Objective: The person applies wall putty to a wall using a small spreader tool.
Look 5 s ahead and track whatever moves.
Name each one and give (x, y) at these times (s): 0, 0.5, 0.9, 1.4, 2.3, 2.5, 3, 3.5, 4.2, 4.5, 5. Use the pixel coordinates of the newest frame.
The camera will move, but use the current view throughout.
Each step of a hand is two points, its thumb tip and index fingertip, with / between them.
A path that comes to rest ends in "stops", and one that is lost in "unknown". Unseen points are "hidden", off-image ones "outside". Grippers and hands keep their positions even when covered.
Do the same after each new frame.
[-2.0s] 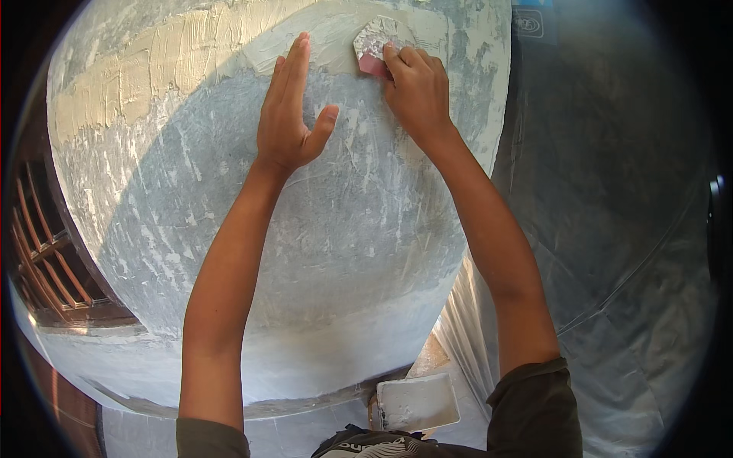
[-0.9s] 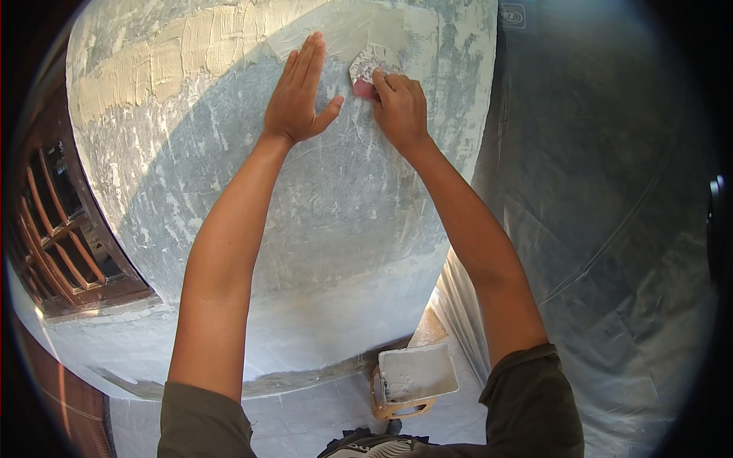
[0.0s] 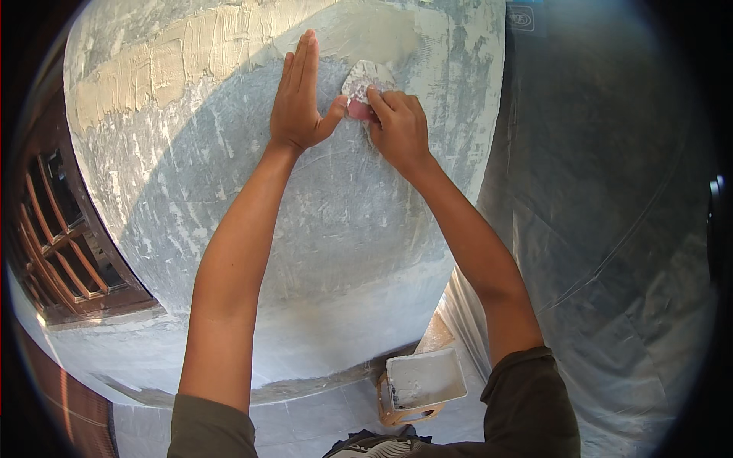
pink putty spreader: (365, 90) (406, 30) (390, 87) (395, 35) (384, 55) (371, 103) (378, 41) (403, 63) (393, 81) (398, 40) (411, 63)
right hand: (376, 113)/(367, 92) (413, 52)/(408, 32) (395, 112)/(390, 90) (402, 55)/(395, 36) (395, 74)/(384, 55) (378, 124)/(371, 101) (385, 62)/(377, 42) (407, 92)/(404, 66) (397, 109)/(393, 83) (406, 61)/(398, 40) (403, 83)/(407, 61)

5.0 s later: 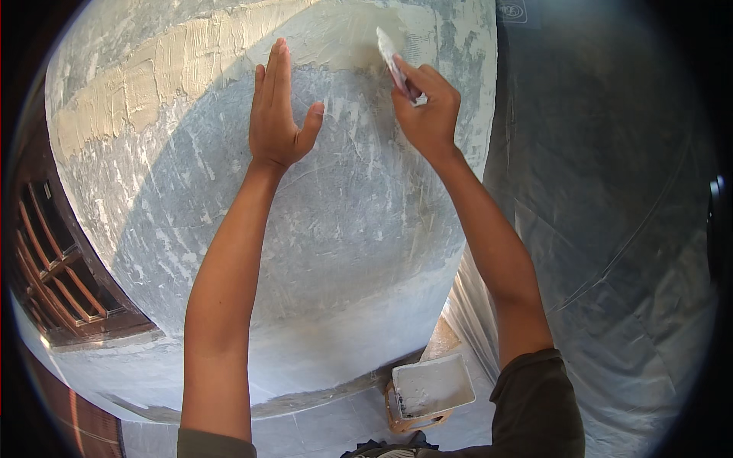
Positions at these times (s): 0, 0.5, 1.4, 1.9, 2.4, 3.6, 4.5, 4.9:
pink putty spreader: (395, 64) (397, 44) (394, 38) (388, 62) (366, 100) (382, 28) (372, 84) (390, 29)
right hand: (388, 87)/(391, 62) (406, 67)/(396, 44) (401, 61)/(394, 39) (387, 95)/(387, 68) (376, 124)/(368, 98) (385, 56)/(379, 32) (381, 108)/(370, 81) (393, 59)/(390, 32)

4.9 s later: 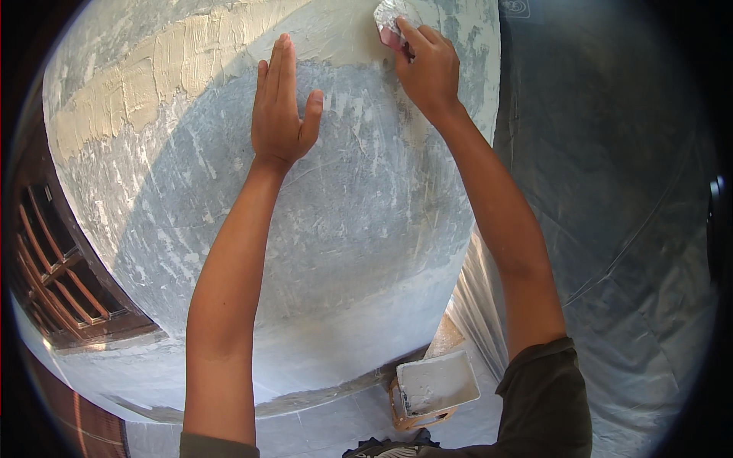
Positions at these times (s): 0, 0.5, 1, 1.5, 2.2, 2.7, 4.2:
pink putty spreader: (393, 24) (354, 100) (372, 93) (395, 41) (385, 41) (410, 156) (463, 346)
right hand: (396, 55)/(393, 28) (367, 125)/(356, 97) (379, 117)/(373, 91) (398, 68)/(396, 44) (391, 70)/(388, 45) (407, 171)/(405, 164) (463, 352)/(463, 350)

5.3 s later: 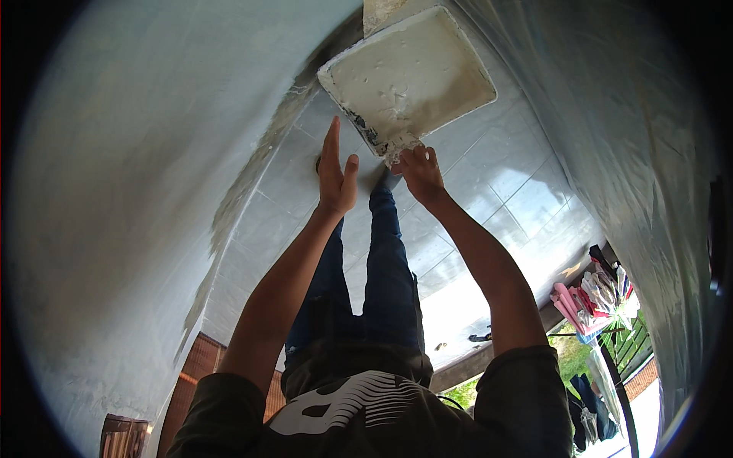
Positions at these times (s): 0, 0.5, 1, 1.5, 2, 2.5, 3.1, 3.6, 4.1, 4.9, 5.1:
pink putty spreader: (403, 151) (402, 161) (425, 161) (415, 159) (409, 147) (386, 131) (381, 117) (383, 114) (377, 131) (389, 106) (410, 73)
right hand: (397, 169)/(401, 166) (396, 178)/(400, 176) (424, 166)/(422, 167) (408, 162)/(413, 164) (402, 152)/(409, 151) (395, 138)/(398, 133) (393, 124)/(393, 115) (392, 115)/(391, 104) (387, 129)/(383, 116) (407, 118)/(393, 79) (413, 111)/(386, 38)

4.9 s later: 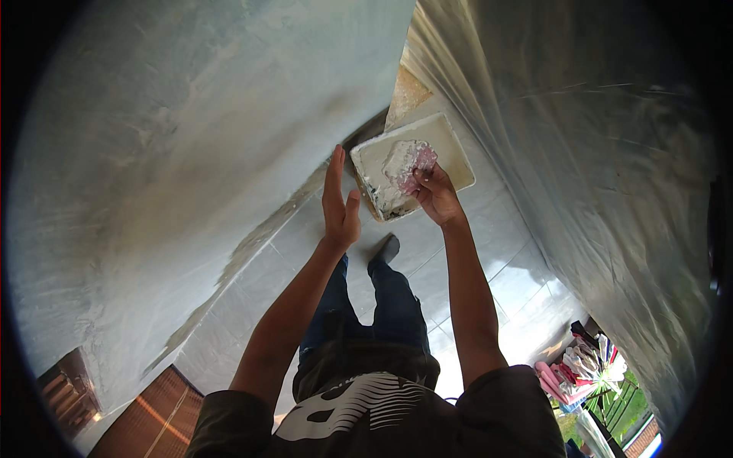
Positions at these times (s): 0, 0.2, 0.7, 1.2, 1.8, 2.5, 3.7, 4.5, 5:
pink putty spreader: (410, 166) (427, 143) (422, 70) hidden hidden hidden hidden hidden hidden
left hand: (359, 189)/(339, 148) (354, 185)/(325, 119) unknown
right hand: (419, 172)/(413, 154) (428, 154)/(421, 131) (454, 109)/(432, 56) unknown

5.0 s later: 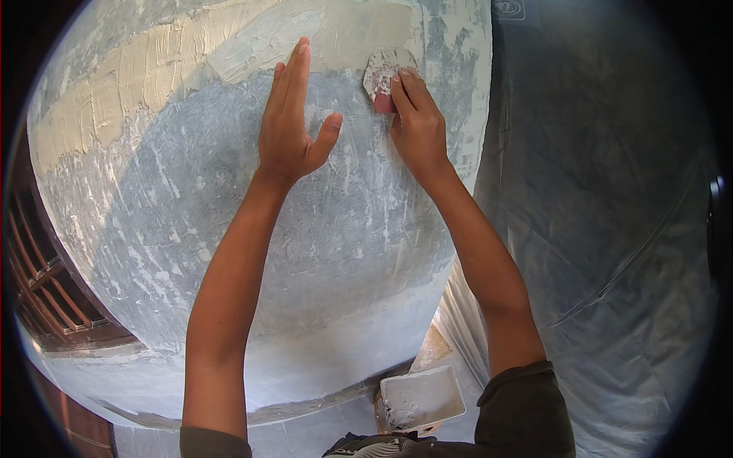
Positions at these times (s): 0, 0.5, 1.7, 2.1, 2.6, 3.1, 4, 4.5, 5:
pink putty spreader: (388, 80) (391, 41) (374, 110) (392, 52) (402, 77) (392, 81) (368, 109) (374, 49) (339, 103)
left hand: (341, 111)/(307, 47) (339, 114)/(305, 46) (332, 109)/(293, 46) (335, 111)/(299, 46) (338, 110)/(301, 47) (340, 110)/(302, 47) (336, 109)/(297, 47) (333, 109)/(296, 44) (266, 121)/(233, 55)
right hand: (405, 108)/(395, 80) (412, 68)/(404, 40) (385, 139)/(378, 110) (404, 82)/(397, 55) (400, 106)/(398, 80) (400, 105)/(395, 87) (377, 138)/(371, 112) (382, 78)/(375, 52) (341, 132)/(342, 104)

